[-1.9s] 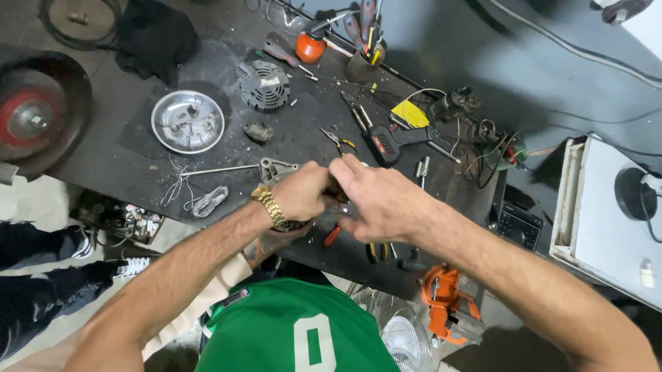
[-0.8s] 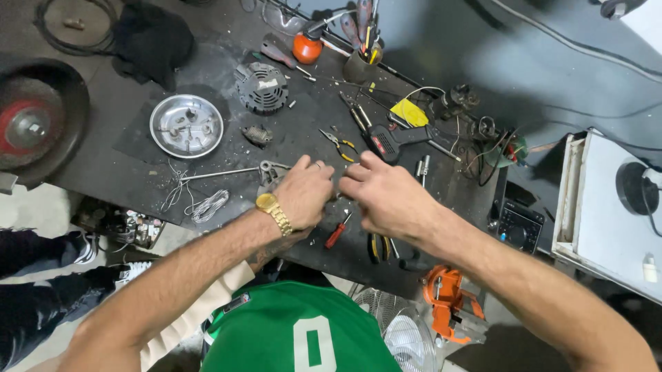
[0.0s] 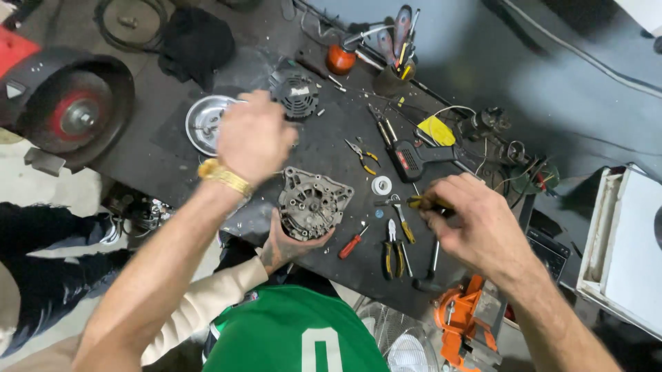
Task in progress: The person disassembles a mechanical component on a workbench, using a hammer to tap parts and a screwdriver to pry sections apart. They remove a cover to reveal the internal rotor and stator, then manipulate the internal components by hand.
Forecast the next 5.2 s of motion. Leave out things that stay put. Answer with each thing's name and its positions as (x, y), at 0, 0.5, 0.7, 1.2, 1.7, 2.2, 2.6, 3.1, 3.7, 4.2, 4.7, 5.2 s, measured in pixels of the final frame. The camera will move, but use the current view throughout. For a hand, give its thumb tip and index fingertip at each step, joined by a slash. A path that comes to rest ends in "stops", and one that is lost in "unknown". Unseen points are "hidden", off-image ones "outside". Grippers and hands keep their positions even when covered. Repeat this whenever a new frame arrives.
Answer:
yellow-handled screwdriver: (428, 204) (306, 190) hidden hidden hidden hidden hidden hidden (302, 184) hidden hidden hidden
left hand: (288, 135)/(273, 127) (254, 144)/(261, 122) (287, 206)/(301, 180) (280, 202)/(292, 198) (289, 209)/(282, 199) (278, 206)/(275, 195) (282, 203)/(283, 194) (277, 207)/(285, 178) (261, 202)/(271, 183) (273, 201)/(289, 194) (285, 201)/(288, 185) (272, 203)/(271, 212)
right hand: (429, 219)/(431, 210) (322, 199)/(317, 196) (298, 199)/(295, 195) (265, 210)/(263, 202) (264, 214)/(267, 182) (286, 212)/(260, 195) (288, 222)/(262, 204) (286, 190)/(273, 176) (308, 191)/(303, 180) (291, 200)/(287, 192) (282, 200)/(275, 183) (291, 224)/(254, 197)

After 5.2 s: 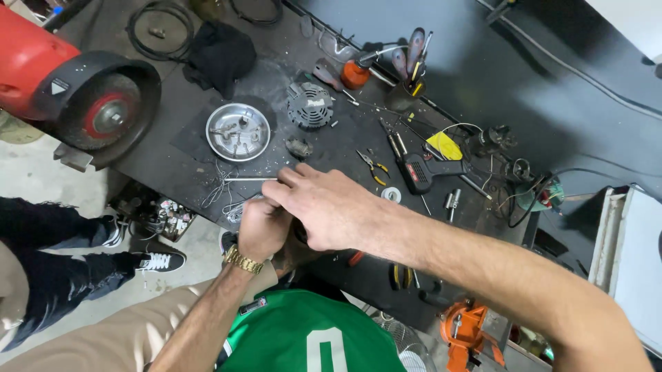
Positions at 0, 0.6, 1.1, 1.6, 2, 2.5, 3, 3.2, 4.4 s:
yellow-handled screwdriver: hidden hidden hidden hidden (327, 182) (393, 217) (359, 231) hidden hidden
left hand: (288, 207)/(287, 216) (301, 210)/(295, 202) (290, 208)/(294, 203) (280, 200)/(281, 192) (285, 210)/(299, 199) (301, 177)/(301, 177) (264, 138)/(258, 130) (308, 184)/(308, 182) (329, 251)/(332, 234)
right hand: (312, 225)/(279, 197) (312, 219)/(296, 205) (309, 215)/(281, 184) (279, 202)/(293, 193) (324, 191)/(318, 190) (399, 226)/(397, 221) (352, 257)/(346, 248) (351, 283)/(337, 261) (338, 259)/(310, 253)

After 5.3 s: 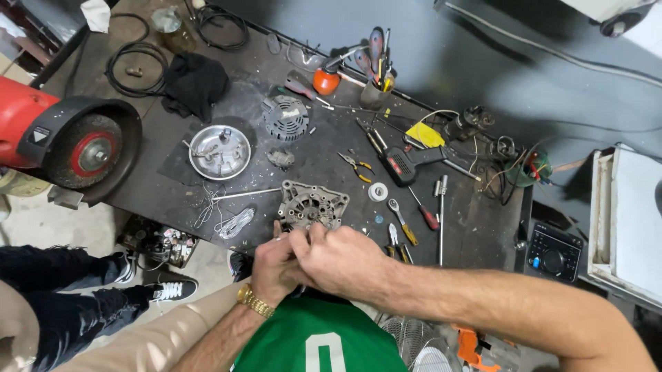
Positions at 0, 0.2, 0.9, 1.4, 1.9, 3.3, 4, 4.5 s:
gray metal alternator: (311, 209) (311, 209) (311, 209) (311, 209) (311, 209) (311, 209) (314, 200) (317, 195)
yellow-handled screwdriver: hidden hidden hidden hidden hidden (377, 198) (364, 197) (364, 197)
left hand: (311, 260)/(301, 257) (307, 248)/(302, 258) (303, 249)/(300, 241) (313, 263)/(301, 244) (305, 247)/(301, 234) (254, 173)/(243, 153) (299, 248)/(298, 182) (322, 223)/(293, 196)
right hand: (286, 272)/(306, 238) (316, 276)/(298, 256) (336, 284)/(288, 244) (297, 263)/(305, 231) (325, 264)/(299, 257) (381, 205)/(390, 200) (334, 231)/(330, 218) (344, 203)/(331, 234)

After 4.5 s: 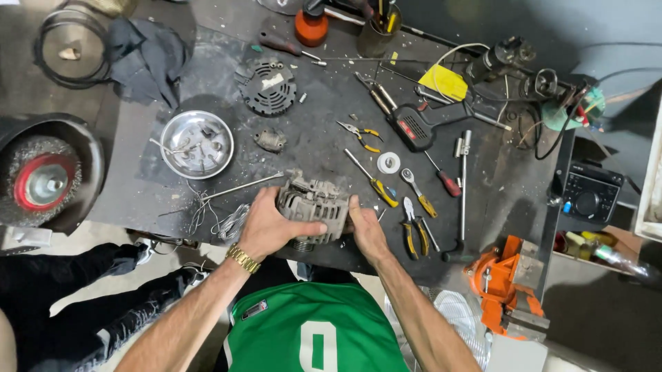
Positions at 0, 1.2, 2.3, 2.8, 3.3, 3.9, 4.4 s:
gray metal alternator: (313, 210) (318, 198) hidden hidden (321, 198) (324, 215) (325, 210)
red-and-black-handled hammer: hidden hidden hidden hidden outside (399, 249) (388, 259)
left hand: (325, 232)/(289, 194) (336, 222)/(289, 178) unknown

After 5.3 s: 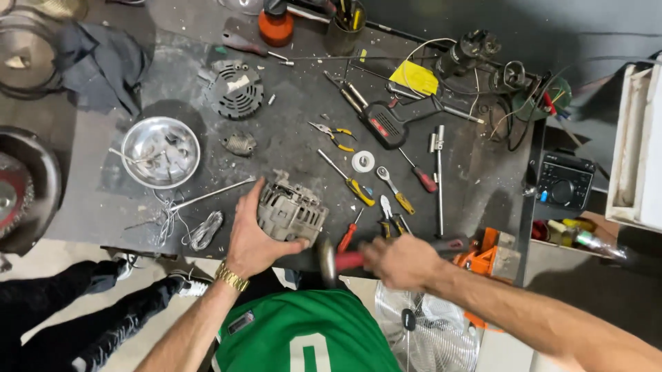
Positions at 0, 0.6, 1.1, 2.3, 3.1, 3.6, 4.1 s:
red-and-black-handled hammer: (370, 257) (372, 254) (361, 254) (389, 186) (333, 139) (328, 135) (328, 135)
left hand: (305, 250)/(261, 178) (303, 253)/(252, 176) (302, 244)/(255, 192) (309, 251)/(257, 198) stops
right hand: (372, 263)/(371, 251) (368, 251)/(375, 247) (356, 255)/(372, 264) (380, 200)/(389, 194) (291, 143)/(285, 131) (412, 47)/(415, 43) outside

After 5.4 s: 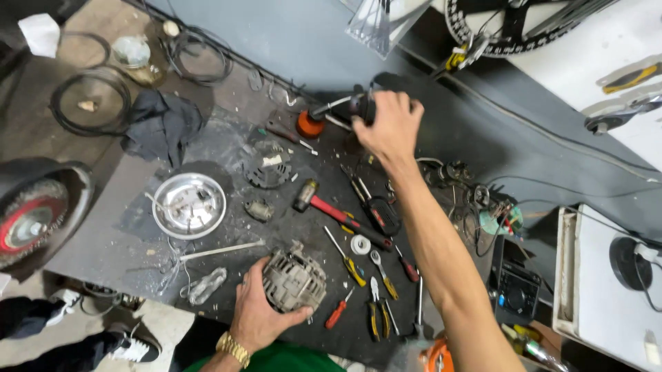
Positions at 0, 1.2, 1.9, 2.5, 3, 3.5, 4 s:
large gray-and-red-handled screwdriver: (366, 106) (393, 316) (370, 318) (325, 352) (381, 312) (325, 328) (332, 316)
left hand: (307, 309)/(270, 258) (316, 309)/(273, 259) (312, 306)/(272, 257) (312, 306)/(272, 248) (312, 306)/(273, 253) (308, 290)/(281, 253) (307, 294)/(278, 253)
right hand: (355, 120)/(376, 98) (392, 309)/(376, 325) (361, 319)/(349, 327) (316, 353)/(315, 355) (374, 290)/(375, 294) (322, 296)/(319, 298) (323, 295)/(319, 299)

